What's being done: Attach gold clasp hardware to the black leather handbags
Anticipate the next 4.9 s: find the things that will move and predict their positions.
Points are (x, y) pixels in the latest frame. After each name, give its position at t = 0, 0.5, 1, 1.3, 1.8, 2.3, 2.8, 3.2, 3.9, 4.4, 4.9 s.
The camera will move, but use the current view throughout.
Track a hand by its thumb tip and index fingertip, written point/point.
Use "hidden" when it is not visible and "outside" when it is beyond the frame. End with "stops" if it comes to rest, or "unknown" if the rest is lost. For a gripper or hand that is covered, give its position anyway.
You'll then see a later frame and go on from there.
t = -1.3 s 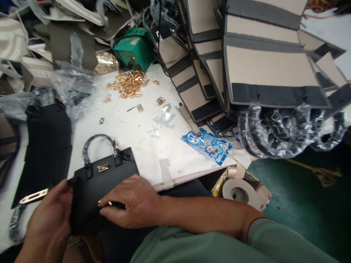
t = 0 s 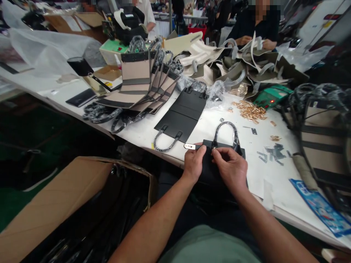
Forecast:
black leather handbag: (219, 167) (218, 167) (216, 171) (217, 171) (221, 172) (234, 174) (228, 158) (225, 155) (221, 168) (218, 172) (223, 170)
gold strap loop: (213, 151) (210, 152) (209, 150) (209, 149) (212, 150) (221, 152) (214, 138) (209, 139) (205, 139) stops
left hand: (205, 146)/(205, 145) (203, 147)/(206, 146) (204, 149)/(208, 147) (203, 147)/(206, 145) (204, 146)/(203, 143) (227, 147)/(221, 146) (219, 133)/(216, 134) (211, 132)/(211, 135) (205, 133)/(208, 136) (203, 134)/(203, 137) (206, 135)/(205, 138)
right hand: (215, 150)/(215, 152) (211, 151)/(211, 149) (210, 151)/(209, 148) (210, 151)/(212, 144) (216, 156)/(214, 156) (255, 140)/(248, 141) (238, 109)/(234, 110) (229, 109)/(229, 111) (253, 132)/(248, 130) (229, 138)/(228, 136) (253, 133)/(245, 131)

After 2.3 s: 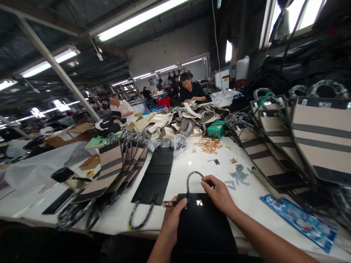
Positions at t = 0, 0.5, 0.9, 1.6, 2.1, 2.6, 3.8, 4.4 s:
black leather handbag: (203, 225) (195, 207) (194, 205) (195, 223) (195, 230) (193, 226) (196, 224) (196, 221)
gold strap loop: (185, 205) (177, 193) (176, 195) (173, 196) (173, 198) (174, 197) (178, 197) (177, 196)
left hand: (185, 198)/(186, 197) (178, 186)/(180, 187) (174, 187)/(177, 189) (171, 190)/(175, 191) (170, 192)/(172, 194) (172, 192)/(174, 194) (176, 193)/(178, 194) (177, 192)/(178, 195)
right hand: (204, 181)/(203, 182) (196, 152)/(195, 153) (193, 153)/(194, 154) (195, 176)/(197, 173) (190, 186)/(191, 182) (193, 179)/(193, 177) (204, 189)/(207, 190) (205, 188)/(206, 190)

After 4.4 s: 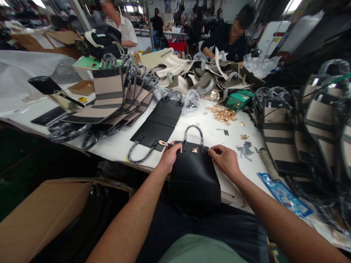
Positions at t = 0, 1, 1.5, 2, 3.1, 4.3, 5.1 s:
black leather handbag: (194, 172) (194, 173) (194, 172) (194, 173) (198, 167) (195, 178) (193, 181)
gold strap loop: (181, 148) (181, 148) (181, 149) (181, 149) (185, 148) (179, 166) (178, 167)
gold strap loop: hidden hidden hidden hidden hidden (212, 156) (205, 158)
left hand: (182, 145)/(181, 147) (181, 145)/(182, 144) (181, 145)/(182, 144) (181, 145)/(182, 144) (171, 133)/(190, 141) (199, 156)/(200, 157) (200, 157)/(202, 160)
right hand: (210, 150)/(210, 152) (213, 151)/(214, 155) (211, 152)/(211, 156) (209, 151)/(209, 154) (223, 146)/(221, 151) (214, 159)/(211, 158) (209, 162)/(206, 159)

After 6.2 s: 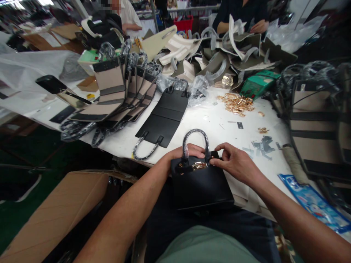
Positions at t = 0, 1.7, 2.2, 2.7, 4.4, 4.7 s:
black leather handbag: (201, 183) (36, 98) (104, 90) stops
black leather handbag: (165, 117) (165, 117) (165, 117) (166, 121) (196, 155) (198, 169)
left hand: (206, 159)/(209, 160) (41, 27)/(36, 23) (121, 94)/(115, 84) (165, 113)/(155, 108) (186, 134)/(182, 136) (176, 130)/(176, 134)

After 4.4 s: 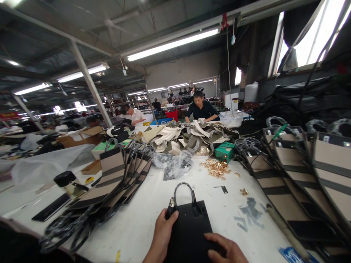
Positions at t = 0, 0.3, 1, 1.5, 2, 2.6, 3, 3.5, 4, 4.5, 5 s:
black leather handbag: (189, 235) (194, 258) (199, 257) outside outside outside outside outside outside (202, 261) (198, 254)
gold strap loop: hidden hidden hidden (216, 180) (179, 228) (177, 238) (177, 235) hidden hidden hidden hidden
left hand: (178, 210)/(176, 213) (169, 206)/(170, 211) (172, 207)/(180, 210) (172, 215)/(173, 224) (164, 230)/(169, 235) (164, 235)/(169, 239) (167, 235)/(172, 237) (168, 234)/(174, 235) (172, 235)/(176, 234) (171, 235)/(176, 237) (171, 237)/(177, 241)
right hand: (209, 251)/(204, 236) (211, 246)/(206, 232) (221, 180)/(221, 178) (214, 182)/(218, 180) (178, 234)/(182, 233) (176, 242)/(181, 243) (176, 239)/(180, 239) (178, 239)/(179, 234) (179, 238)/(179, 236) (180, 238)/(179, 240) (180, 240)/(179, 245)

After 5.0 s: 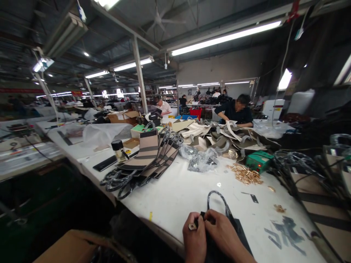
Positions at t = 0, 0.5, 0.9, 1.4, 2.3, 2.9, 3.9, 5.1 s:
black leather handbag: (222, 241) (221, 244) (223, 243) (229, 258) outside (224, 235) (225, 236) (219, 238)
gold strap loop: hidden hidden hidden (210, 231) (202, 211) (208, 186) (206, 184) (203, 188)
gold twist clasp: hidden hidden hidden hidden hidden hidden (280, 208) (205, 207)
left hand: (200, 216)/(205, 221) (200, 216)/(204, 222) (201, 220)/(204, 225) (200, 222)/(201, 224) (198, 206)/(194, 207) (205, 204)/(197, 196) (204, 208)/(203, 204) (205, 211)/(207, 208)
right hand: (207, 222)/(206, 226) (208, 221)/(208, 223) (207, 226)/(210, 233) unknown

